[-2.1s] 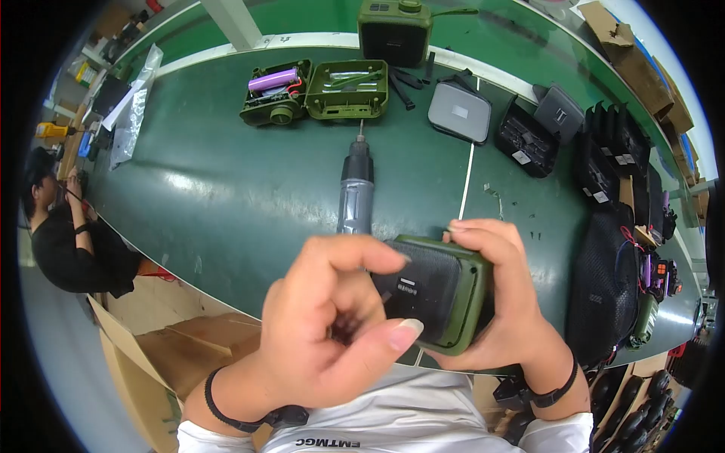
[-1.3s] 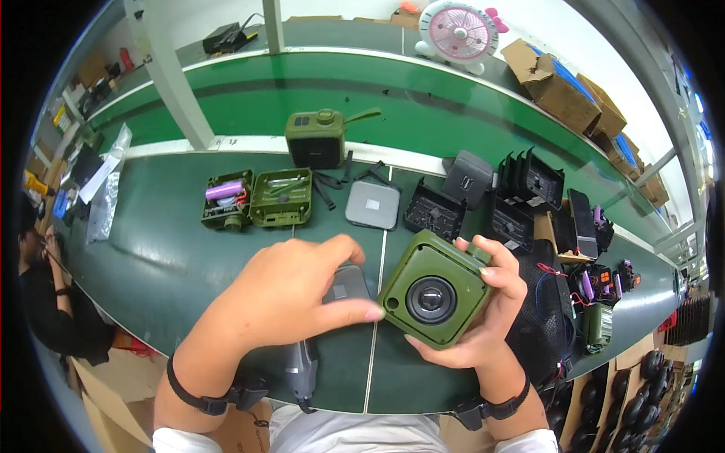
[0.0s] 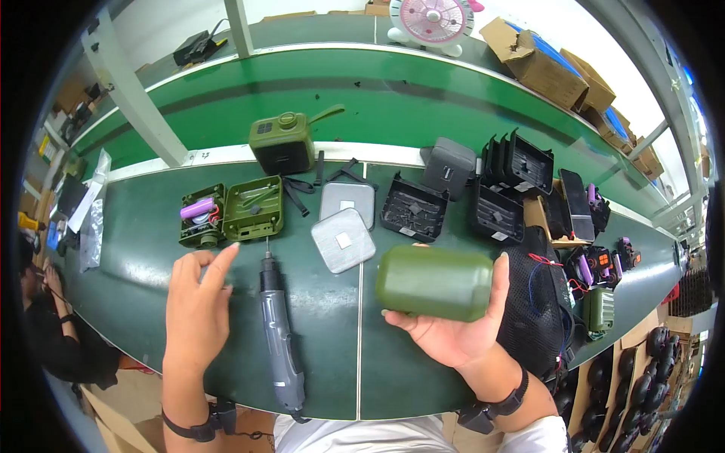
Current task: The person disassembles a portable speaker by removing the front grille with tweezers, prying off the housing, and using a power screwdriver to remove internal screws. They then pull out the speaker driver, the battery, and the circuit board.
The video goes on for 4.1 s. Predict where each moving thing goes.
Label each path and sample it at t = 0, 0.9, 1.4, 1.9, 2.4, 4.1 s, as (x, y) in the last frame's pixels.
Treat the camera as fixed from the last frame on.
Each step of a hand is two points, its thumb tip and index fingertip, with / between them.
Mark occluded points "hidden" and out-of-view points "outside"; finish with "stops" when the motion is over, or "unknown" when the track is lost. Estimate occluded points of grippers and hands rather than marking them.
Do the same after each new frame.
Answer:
green speaker housing with driver: (434, 283) (344, 352) (339, 351) (339, 344) (344, 346) (333, 377)
grey power screwdriver: (279, 336) (138, 379) (151, 289) (172, 331) (248, 347) (342, 310)
right hand: (509, 254)/(417, 241) (356, 396)/(354, 326) (322, 366)/(327, 311) (317, 365)/(320, 319) (320, 368)/(324, 322) (328, 342)/(323, 310)

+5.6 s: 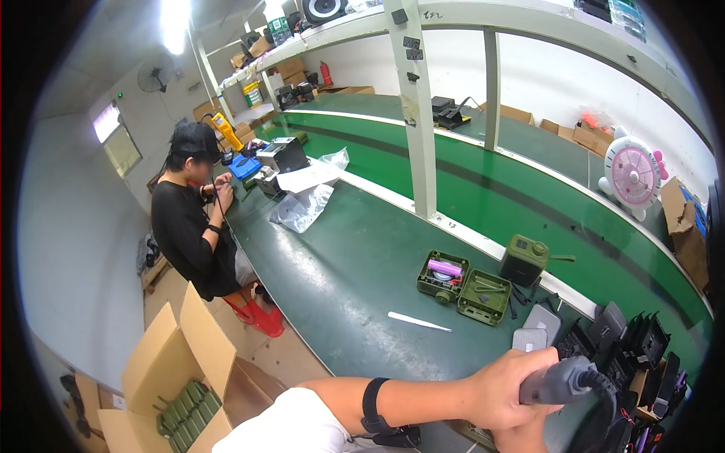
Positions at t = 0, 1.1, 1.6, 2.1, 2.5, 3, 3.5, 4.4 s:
grey power screwdriver: (557, 382) (515, 403) (527, 424) (519, 438) (528, 440) (505, 440) (488, 449) (583, 386)
left hand: (533, 412)/(549, 383) outside/(529, 384) outside/(533, 422) outside/(524, 451) outside/(538, 425) outside/(517, 420) outside/(521, 432) (584, 420)/(582, 396)

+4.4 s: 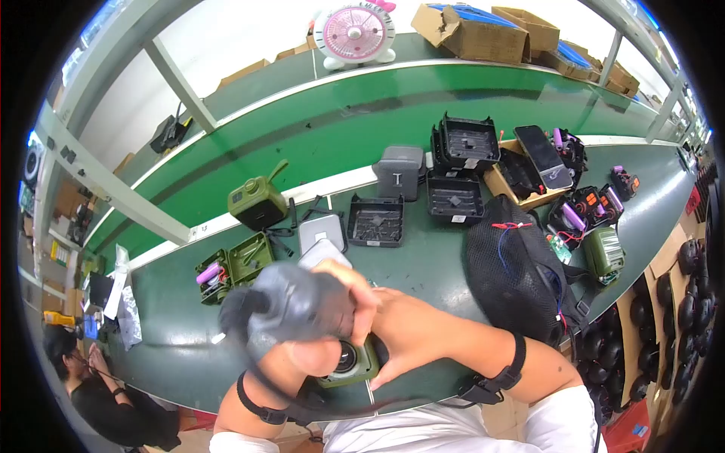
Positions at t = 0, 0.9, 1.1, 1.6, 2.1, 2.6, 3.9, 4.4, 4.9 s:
green speaker housing with driver: (347, 360) (334, 370) (322, 337) (361, 367) (360, 366) (354, 373) hidden hidden (338, 361)
grey power screwdriver: (294, 306) (320, 302) (358, 320) (385, 303) (376, 301) (360, 272) hidden hidden hidden
left hand: (284, 365)/(356, 292) (349, 361)/(357, 312) (378, 341)/(341, 292) (378, 347)/(368, 307) (377, 349)/(356, 309) (369, 328)/(345, 263) unknown
right hand: (379, 385)/(342, 319) (364, 385)/(344, 346) (375, 379)/(352, 338) (384, 385)/(370, 348) (384, 383)/(371, 348) (373, 387)/(340, 334) unknown

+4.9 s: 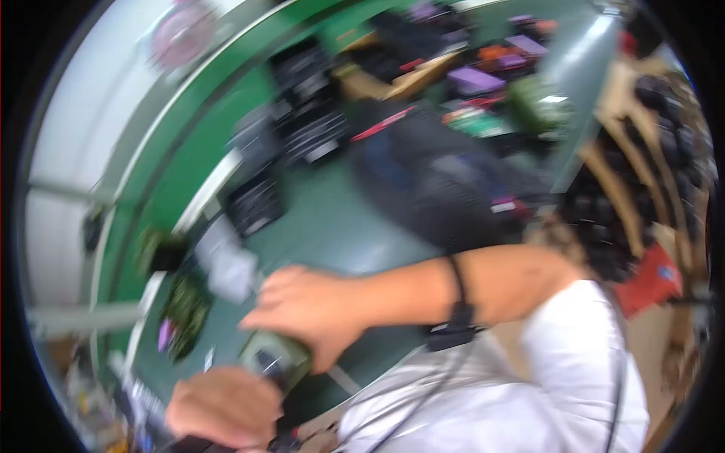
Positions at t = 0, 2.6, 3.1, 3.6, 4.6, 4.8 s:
green speaker housing with driver: (275, 360) hidden hidden (283, 352) (279, 340) (273, 341)
grey power screwdriver: hidden hidden hidden hidden (343, 189) (336, 204)

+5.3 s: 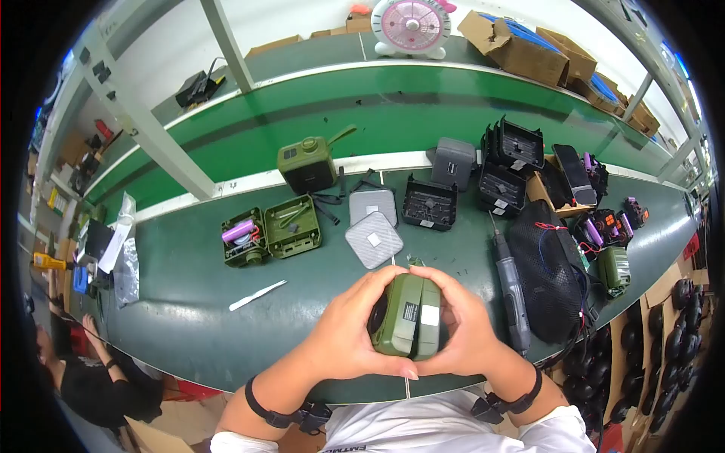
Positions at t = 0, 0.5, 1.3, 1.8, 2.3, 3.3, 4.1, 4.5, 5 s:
green speaker housing with driver: (395, 315) (370, 306) (351, 300) (359, 307) (372, 310) (370, 302) (359, 303) (351, 303) (362, 314)
green speaker back cover: (428, 318) (437, 315) (450, 265) stops
purple cylindrical battery: hidden (385, 307) (354, 301) (366, 306) (384, 311) (422, 315) (414, 345) (391, 342) (392, 370)
green circuit board: hidden (380, 331) (358, 331) (364, 338) (377, 338) (380, 328) (363, 333) (357, 334) (362, 352)
left hand: (416, 375)/(401, 269) (346, 279)/(395, 269) (271, 245)/(390, 252) (283, 242)/(390, 260) (324, 252)/(384, 256) (319, 241)/(393, 260) (269, 257)/(395, 267) (255, 259)/(388, 259) (295, 252)/(392, 274)
right hand: (402, 368)/(411, 272) (436, 343)/(430, 263) (469, 286)/(503, 237) (403, 319)/(407, 281) (401, 327)/(399, 285) (395, 322)/(416, 299) (406, 362)/(402, 359) (420, 371)/(430, 308) (386, 368)/(396, 242)

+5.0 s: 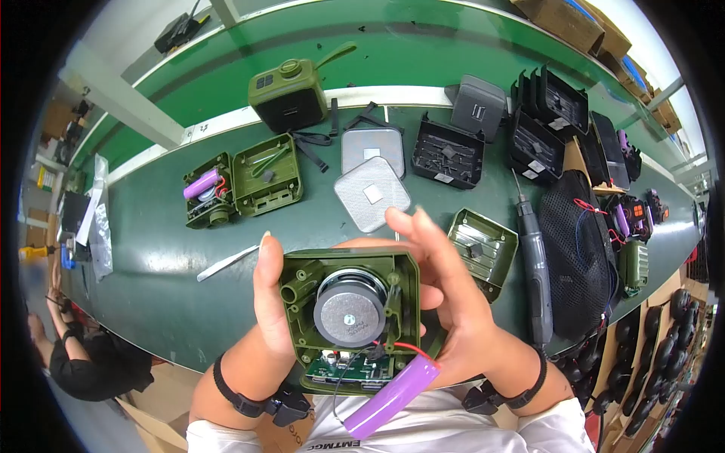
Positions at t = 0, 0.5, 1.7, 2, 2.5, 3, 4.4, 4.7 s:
green speaker housing with driver: (351, 317) (393, 305) (442, 254) (442, 254) (447, 255) (442, 263) (418, 261) (422, 264)
purple cylindrical battery: (391, 396) (385, 337) (457, 263) (456, 250) (462, 245) (436, 274) (413, 265) (418, 266)
green circuit board: (350, 368) (372, 352) (441, 322) (447, 341) (458, 361) (405, 349) hidden (402, 353)
left hand: (251, 224)/(397, 249) (346, 242)/(354, 251) (411, 351)/(422, 330) (410, 345)/(421, 346) (416, 366)/(419, 354) (410, 320)/(405, 305) (397, 322)/(360, 347) (400, 311)/(372, 328)
right hand: (382, 387)/(410, 211) (396, 365)/(412, 234) (521, 219)/(440, 188) (528, 223)/(449, 187) (533, 236)/(451, 192) (524, 295)/(457, 194) (497, 275)/(417, 217) (503, 271)/(417, 220)

